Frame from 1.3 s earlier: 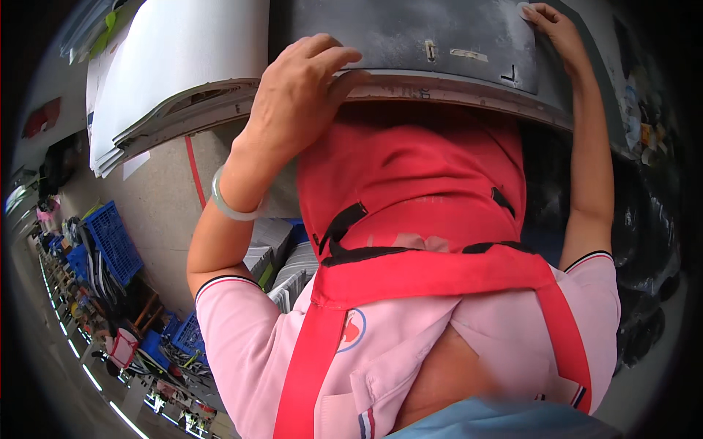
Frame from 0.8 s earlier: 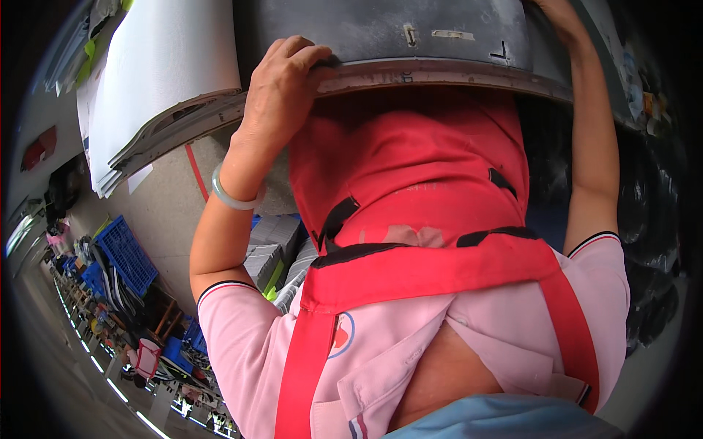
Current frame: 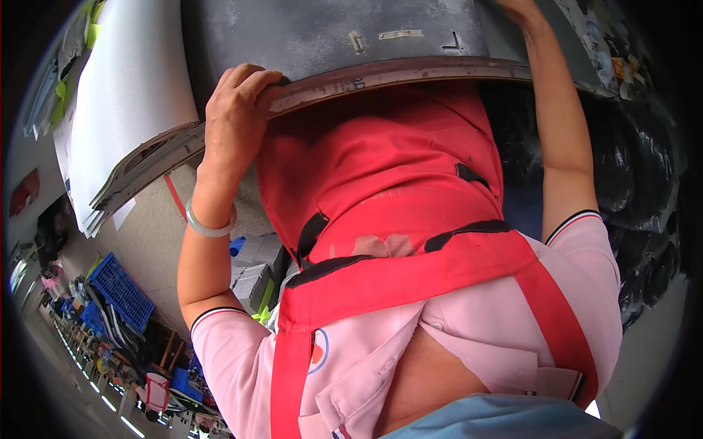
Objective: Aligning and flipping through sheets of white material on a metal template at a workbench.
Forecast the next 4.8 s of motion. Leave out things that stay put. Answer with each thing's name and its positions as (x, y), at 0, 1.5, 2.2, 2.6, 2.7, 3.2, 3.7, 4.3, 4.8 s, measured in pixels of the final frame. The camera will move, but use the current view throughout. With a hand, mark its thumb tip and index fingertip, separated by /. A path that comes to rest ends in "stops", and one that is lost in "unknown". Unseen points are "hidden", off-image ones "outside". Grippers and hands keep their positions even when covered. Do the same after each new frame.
dark gray slotted template: (341, 22) (326, 12) stops
small white chalk piece: hidden (450, 43) outside outside outside outside hidden hidden outside
left hand: (274, 88)/(276, 76) (388, 13)/outside (387, 15)/outside (389, 20)/(395, 1) (387, 21)/(395, 1) (389, 19)/(395, 1) (397, 22)/outside (404, 24)/outside (408, 20)/outside
right hand: outside (454, 42)/(454, 34) (460, 0)/outside outside outside outside outside outside outside

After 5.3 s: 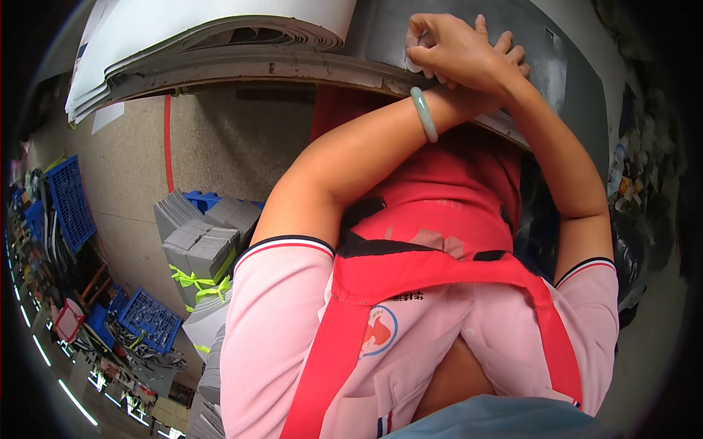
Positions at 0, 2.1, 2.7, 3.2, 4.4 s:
dark gray slotted template: (478, 38) (508, 62) (511, 65) (515, 46) (493, 39)
small white chalk piece: (413, 63) hidden hidden hidden (570, 61)
large gray sheet with white backing: (584, 104) (501, 102) (520, 117) (437, 68) outside
left hand: (518, 88)/(525, 67) (468, 96)/(471, 77) (503, 114)/(510, 102) (552, 127)/(554, 118) (120, 21)/(101, 20)
right hand: (412, 49)/(418, 48) (640, 102)/(639, 92) (637, 104)/(636, 94) (631, 109)/(627, 97) (571, 67)/(562, 62)

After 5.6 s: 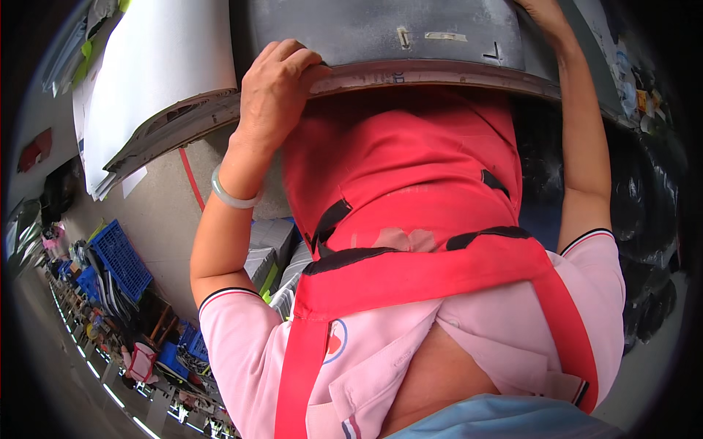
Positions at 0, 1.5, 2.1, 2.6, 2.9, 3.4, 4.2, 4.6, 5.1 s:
dark gray slotted template: (384, 20) (362, 4) stops
small white chalk piece: hidden (490, 53) (508, 53) outside outside outside outside outside (322, 52)
left hand: (321, 69)/(314, 63) (431, 19)/(437, 1) (433, 18)/outside (429, 21)/(442, 5) (430, 21)/(442, 6) (432, 23)/(442, 6) (443, 30)/(449, 5) (443, 25)/(450, 1) (451, 32)/(452, 4)
right hand: outside (494, 53)/(494, 47) (504, 44)/(505, 41) outside outside outside outside outside (310, 42)/(320, 39)

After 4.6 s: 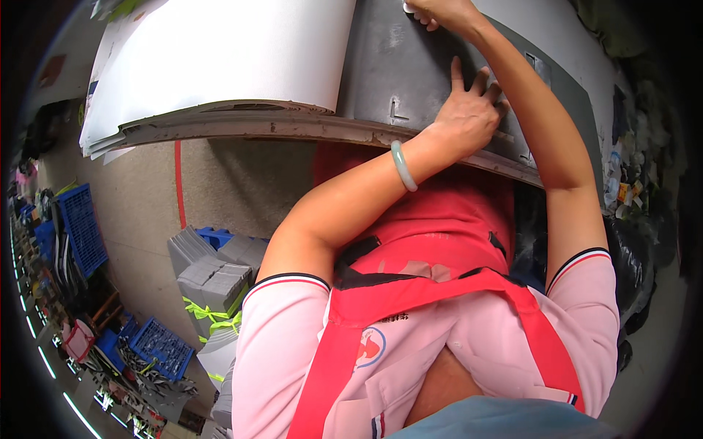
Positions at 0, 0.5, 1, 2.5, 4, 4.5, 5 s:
dark gray slotted template: (439, 71) (439, 71) (439, 71) (495, 94) (506, 109) (524, 95) (576, 103)
small white chalk piece: (409, 7) (398, 107) (393, 104) hidden hidden hidden (620, 158)
large gray sheet with white backing: (573, 110) (573, 110) (573, 110) (481, 130) (413, 98) (432, 90) (438, 78)
left hand: (494, 116)/(506, 98) (497, 124)/(506, 101) (499, 118)/(506, 95) (449, 133)/(453, 117) (464, 140)/(483, 136) (518, 149)/(531, 146) (539, 47)/(533, 44)
right hand: (409, 2)/(409, 3) (393, 94)/(400, 94) (391, 108)/(398, 95) (620, 124)/(619, 113) (613, 124)/(602, 105) (621, 139)/(608, 112) (620, 164)/(612, 142)

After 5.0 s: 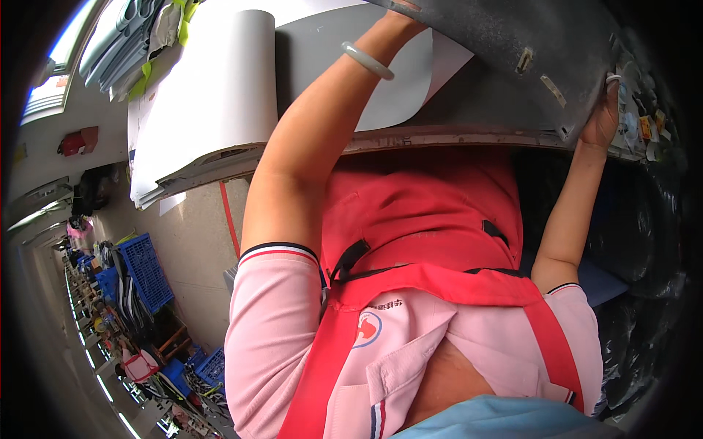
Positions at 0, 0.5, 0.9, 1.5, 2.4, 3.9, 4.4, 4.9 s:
dark gray slotted template: (533, 38) (501, 23) (419, 39) (392, 82) (397, 95) (386, 75) stops
small white chalk piece: (612, 78) (602, 72) (531, 22) hidden hidden (495, 100) (497, 106) (497, 72)
large gray sheet with white backing: (390, 77) (197, 95) (220, 103) (223, 98) stops
left hand: (457, 2)/(455, 2) (118, 148)/(122, 151) (150, 176)/(146, 184) (342, 129)/(337, 113) (342, 132)/(342, 125) (437, 87)/(443, 68) stops
right hand: (614, 84)/(598, 65) (603, 77)/(584, 61) (533, 28)/(515, 22) (487, 33)/(491, 39) (492, 42)/(497, 47) (498, 100)/(498, 95) (496, 110)/(498, 104) (494, 75)/(496, 73)

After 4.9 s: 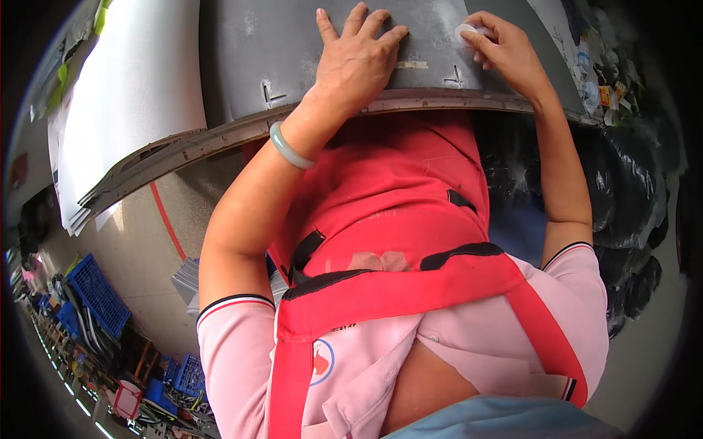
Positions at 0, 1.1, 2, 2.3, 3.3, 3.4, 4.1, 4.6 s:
small white chalk piece: (465, 33) outside hidden hidden (284, 70) (286, 80) outside outside
left hand: (390, 50)/(399, 30) (392, 50)/(404, 31) (407, 54)/(408, 33) (406, 54)/(410, 33) (412, 51)/(408, 20) (414, 53)/(412, 22) (414, 46)/(414, 29) (404, 42)/(404, 29)
right hand: (461, 36)/(462, 34) outside outside outside (284, 77)/(286, 67) (286, 79)/(285, 67) outside (473, 2)/(467, 0)

